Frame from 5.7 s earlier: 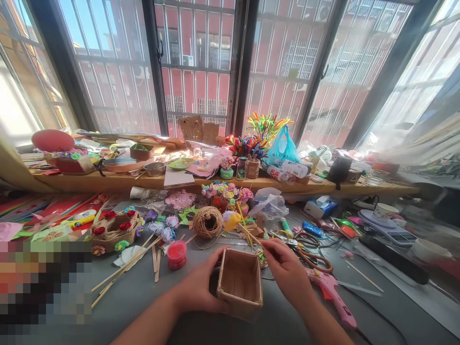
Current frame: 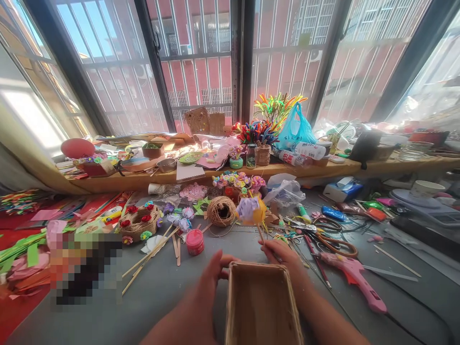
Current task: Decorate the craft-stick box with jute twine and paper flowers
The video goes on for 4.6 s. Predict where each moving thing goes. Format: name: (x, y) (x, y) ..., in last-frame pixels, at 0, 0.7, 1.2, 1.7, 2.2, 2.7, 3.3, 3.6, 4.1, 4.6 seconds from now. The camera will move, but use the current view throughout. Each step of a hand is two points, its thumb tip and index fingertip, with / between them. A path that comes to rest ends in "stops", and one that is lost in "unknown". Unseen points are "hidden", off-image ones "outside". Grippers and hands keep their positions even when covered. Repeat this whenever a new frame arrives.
craft-stick box: (262, 309) (244, 253) (245, 252) (239, 249) (237, 250) (235, 245) (236, 252) (239, 253) (224, 244) (225, 236)
purple and yellow paper flower: (251, 211) (220, 208) (241, 234) (249, 243) (244, 244) (242, 236) (239, 229) (240, 235) (247, 263) (244, 244)
long wooden skewer: (262, 237) (255, 235) (276, 263) (285, 278) (278, 269) (274, 256) (270, 254) (270, 257) hidden hidden
left hand: (241, 332)/(220, 240) (238, 280)/(223, 226) (238, 271)/(226, 228) (234, 265)/(223, 226) (225, 263)/(220, 225) (225, 259)/(211, 223) (224, 253)/(217, 227) (225, 260)/(219, 228) (221, 269)/(201, 219) (226, 258)/(204, 222)
right hand: (264, 249)/(257, 246) (269, 249)/(263, 251) (303, 291)/(297, 289) (314, 311)/(302, 309) (303, 296)/(291, 291) (296, 277)/(285, 274) (293, 281)/(282, 275) (290, 280)/(280, 276) (259, 249)/(252, 249) (254, 233)/(249, 232)

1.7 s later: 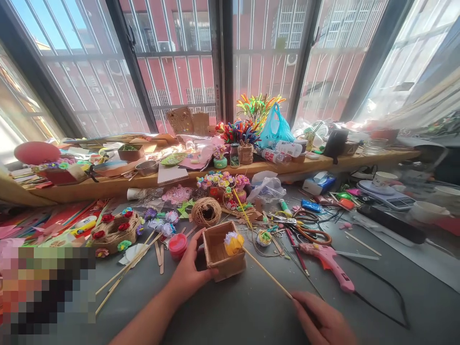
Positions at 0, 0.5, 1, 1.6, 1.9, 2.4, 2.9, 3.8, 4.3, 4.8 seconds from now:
craft-stick box: (224, 251) (221, 252) (219, 247) (220, 254) (223, 255) (208, 247) (210, 239) (209, 241) (212, 244) (215, 244)
purple and yellow paper flower: (234, 243) (229, 245) (227, 237) (225, 231) (225, 236) (233, 264) (231, 244) (233, 243) (236, 249) (227, 237)
long wooden skewer: (269, 274) (262, 266) (259, 254) (255, 252) (254, 255) hidden hidden hidden hidden hidden
left hand: (218, 268)/(208, 229) (208, 267)/(204, 228) (209, 263)/(195, 227) (207, 257)/(202, 231) (208, 264)/(204, 232) (202, 274)/(183, 224) (210, 262)/(187, 227) (210, 264)/(187, 230) (213, 267)/(188, 233) (207, 263)/(192, 228)
right hand: (294, 303)/(284, 302) (285, 289)/(275, 286) (279, 272)/(269, 270) (276, 276)/(266, 272) (274, 275)/(265, 273) (245, 248)/(237, 249) (239, 233)/(235, 233) stops

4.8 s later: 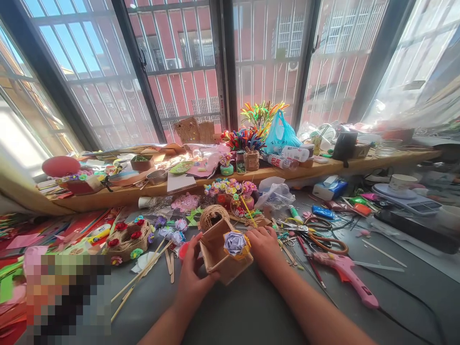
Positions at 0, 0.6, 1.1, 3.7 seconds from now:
craft-stick box: (225, 252) (229, 268) (231, 268) (241, 263)
purple and yellow paper flower: (236, 244) (233, 255) (243, 259) (208, 334)
left hand: (218, 271)/(202, 236) (206, 273)/(212, 236) (211, 276)/(212, 237) outside/(230, 314)
right hand: (250, 240)/(245, 240) (252, 238)/(245, 237) (252, 237)/(245, 239) (277, 295)/outside

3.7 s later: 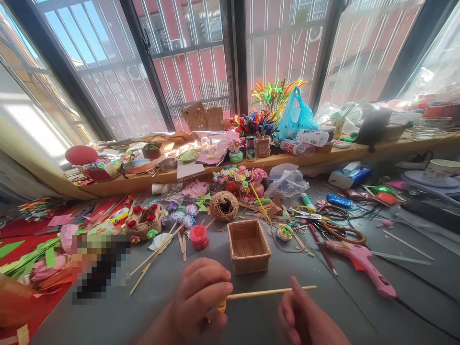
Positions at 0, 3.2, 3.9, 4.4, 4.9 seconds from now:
purple and yellow paper flower: (216, 308) (220, 303) (195, 283) (206, 266) (212, 268)
long wooden skewer: (271, 291) hidden hidden (338, 290) (285, 281)
left hand: (225, 323)/(237, 292) (233, 310)/(237, 289) (201, 283)/(209, 273) (196, 281)/(214, 252) (205, 268)/(218, 256)

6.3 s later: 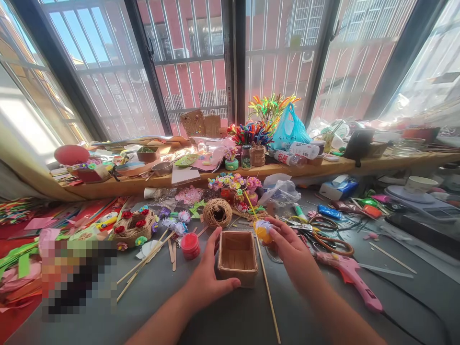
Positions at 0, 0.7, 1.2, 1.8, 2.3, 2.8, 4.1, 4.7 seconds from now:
purple and yellow paper flower: (264, 231) (258, 235) (255, 238) (254, 236) (253, 236) (253, 236) (258, 234) (263, 224)
wooden skewer: (153, 251) (153, 251) (153, 251) (153, 251) (153, 251) (153, 251) (153, 251) (120, 282)
left hand: (237, 281)/(218, 230) (239, 286)/(224, 233) (242, 291)/(225, 235) (243, 290)/(226, 236) (243, 290)/(226, 236) (242, 285)/(225, 235) (244, 296)/(224, 238) (171, 232)/(175, 231)
right hand: (270, 227)/(266, 221) (255, 241)/(258, 223) (249, 244)/(250, 227) (250, 243)/(254, 219) (249, 245)/(250, 223) (250, 243)/(252, 223) (261, 238)/(261, 223) (259, 227)/(264, 221)

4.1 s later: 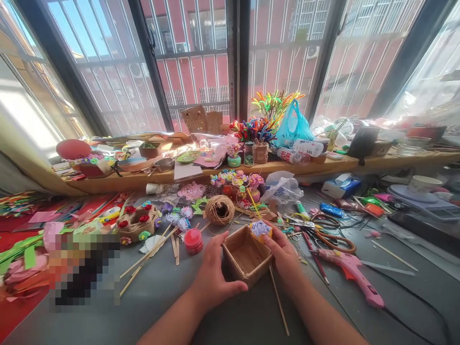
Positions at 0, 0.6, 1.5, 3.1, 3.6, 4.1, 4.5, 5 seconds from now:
purple and yellow paper flower: (261, 230) (265, 221) (264, 228) stops
blue and white paper flower: (184, 224) (183, 225) (261, 297) (276, 306) (278, 307) (294, 298) (304, 292) (298, 285)
wooden skewer: (157, 247) (124, 275) (188, 281) (196, 278) (198, 281) (177, 254) (215, 234) hidden
left hand: (246, 289)/(227, 234) (174, 227)/(177, 226) (240, 297)/(246, 292) (243, 309)/(240, 312) (247, 303)/(244, 308) (210, 249)/(211, 258) (211, 236)/(218, 231) (231, 231)/(233, 227)
right hand: (264, 234)/(264, 219) (262, 223)/(266, 218) (244, 327)/(239, 272) unknown

